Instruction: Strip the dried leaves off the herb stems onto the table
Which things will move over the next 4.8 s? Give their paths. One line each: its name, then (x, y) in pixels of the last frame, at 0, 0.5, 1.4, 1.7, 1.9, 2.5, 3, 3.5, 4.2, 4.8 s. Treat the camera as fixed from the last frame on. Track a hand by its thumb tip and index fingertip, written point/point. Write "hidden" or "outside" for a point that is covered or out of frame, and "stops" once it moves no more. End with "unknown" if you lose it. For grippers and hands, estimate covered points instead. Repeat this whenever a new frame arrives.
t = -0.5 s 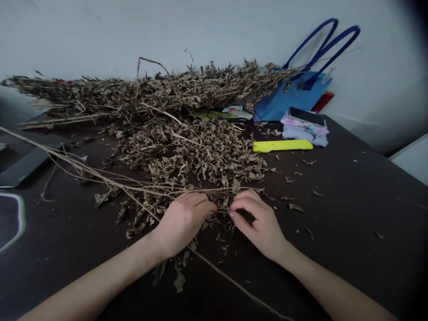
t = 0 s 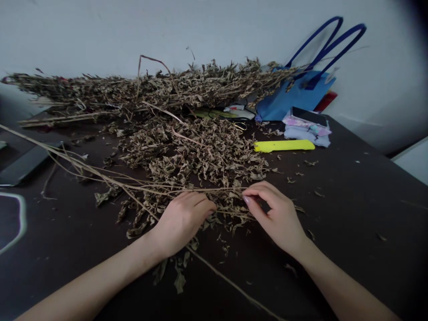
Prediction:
left hand: (209, 210)/(216, 210) (209, 210)/(214, 211) (208, 209)/(214, 210) (208, 208)/(213, 209) (207, 208)/(212, 209) (213, 214)/(216, 217) (216, 217)/(217, 219) (214, 215)/(215, 218) (208, 208)/(213, 208) (209, 208)/(213, 207)
right hand: (249, 198)/(244, 198) (239, 213)/(236, 213) (240, 210)/(236, 215) (239, 208)/(240, 213) (243, 201)/(242, 204) (232, 216)/(228, 218) (230, 217)/(229, 220) (230, 216)/(232, 220) (240, 210)/(237, 211) (242, 208)/(242, 212)

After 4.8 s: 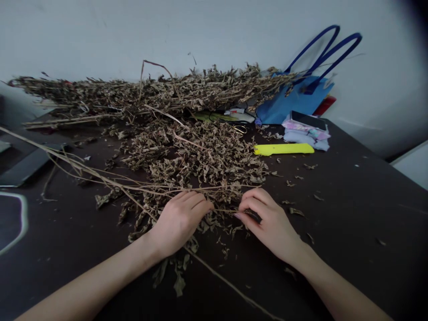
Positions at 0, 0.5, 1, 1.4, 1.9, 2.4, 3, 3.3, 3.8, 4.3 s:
right hand: (242, 211)/(242, 215) (241, 211)/(245, 217) (242, 213)/(240, 217) (246, 210)/(238, 221) (249, 210)/(239, 223) (246, 214)/(240, 215) (240, 212)/(234, 217) (240, 213)/(231, 216) (238, 213)/(228, 209) (242, 213)/(230, 213)

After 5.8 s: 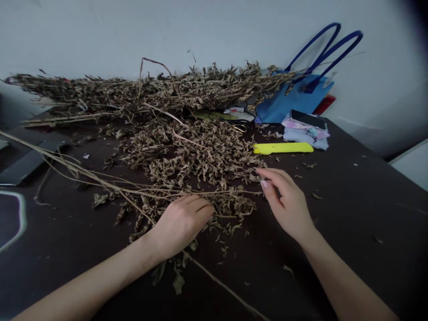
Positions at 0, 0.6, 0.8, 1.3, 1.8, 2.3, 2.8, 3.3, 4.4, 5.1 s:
long branched dried herb stem: (134, 191) (131, 186) (131, 186) (135, 178) (142, 173) (147, 181) (144, 178) (144, 174) (146, 159) (153, 152)
left hand: (210, 216)/(215, 216) (167, 180)/(171, 181) (163, 185)/(168, 186) (163, 177)/(167, 179) (166, 171)/(169, 171) (183, 184)/(190, 177) (142, 173)/(140, 172) (138, 177)/(147, 172) (147, 165)/(156, 159) (165, 167)/(168, 169)
right hand: (265, 184)/(257, 172) (244, 202)/(237, 197) (246, 199)/(239, 200) (252, 192)/(246, 187) (255, 191)/(244, 187) (256, 187)/(247, 179) (259, 185)/(248, 178) (260, 186)/(257, 179) (260, 188)/(257, 183) (263, 177)/(258, 180)

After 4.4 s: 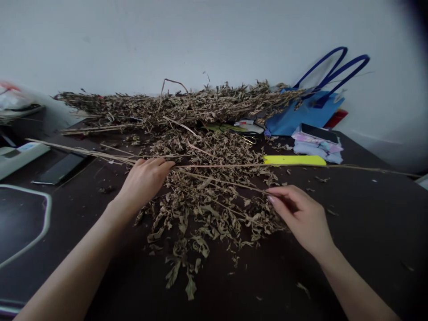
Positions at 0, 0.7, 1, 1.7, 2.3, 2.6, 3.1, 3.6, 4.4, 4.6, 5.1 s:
long branched dried herb stem: (167, 166) (173, 160) (174, 160) (178, 161) (179, 161) (178, 162) (178, 163) (177, 163) (177, 163) (176, 164) (178, 167)
left hand: (167, 171)/(174, 166) (183, 174)/(185, 175) (176, 169)/(173, 174) (196, 183)/(200, 184) (195, 176)/(196, 187) (198, 191)/(196, 198) (199, 189)/(207, 181) (201, 189)/(201, 191) (197, 196)/(182, 202) (193, 187)/(192, 188) (200, 185)/(205, 184)
right hand: (273, 199)/(270, 193) (275, 188)/(270, 191) (274, 188)/(270, 192) (273, 190)/(268, 194) (272, 190)/(267, 194) (271, 190)/(267, 194) (269, 191)/(265, 195) (269, 191)/(265, 196) (267, 192)/(263, 197) (267, 192)/(263, 197) (264, 195)/(259, 199)

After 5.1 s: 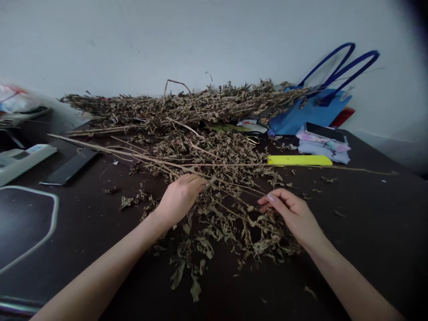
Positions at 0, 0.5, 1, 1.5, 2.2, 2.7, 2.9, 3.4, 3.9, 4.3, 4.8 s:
long branched dried herb stem: (182, 168) (182, 167) (180, 169) (174, 170) (167, 172) (162, 171) (162, 172) (165, 170) stops
left hand: (204, 186)/(209, 185) (209, 187)/(214, 190) (207, 187)/(205, 196) (206, 188)/(204, 196) (202, 192)/(205, 192) (202, 193)/(205, 196) (202, 194)/(207, 196) (209, 199)/(211, 207) (210, 199)/(212, 208) (200, 194)/(204, 195) (195, 185)/(197, 185)
right hand: (269, 196)/(264, 201) (270, 196)/(264, 201) (271, 194)/(266, 200) (271, 196)/(267, 199) (274, 206)/(268, 203) (213, 188)/(210, 185) (217, 186)/(215, 190) (214, 187)/(217, 196) (217, 184)/(216, 191) (223, 188)/(220, 194) (231, 194)/(219, 195)

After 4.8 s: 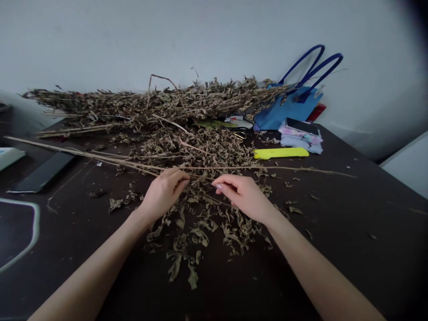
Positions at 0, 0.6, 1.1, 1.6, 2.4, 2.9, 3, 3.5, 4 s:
long branched dried herb stem: (156, 169) (164, 167) (163, 163) (171, 156) (169, 159) (163, 159) stops
left hand: (186, 182)/(189, 181) (207, 205)/(215, 203) (211, 214)/(220, 212) (202, 192)/(202, 195) (197, 181)/(199, 185) (195, 178)/(194, 186) (195, 178)/(194, 187) (197, 181)/(197, 187) (195, 183)/(196, 188)
right hand: (221, 187)/(211, 189) (247, 189)/(243, 191) (248, 190)/(247, 194) (256, 183)/(255, 185) (250, 186)/(249, 189) (263, 187)/(248, 183) (255, 199)/(244, 184) (249, 194)/(241, 190) (250, 194)/(239, 190)

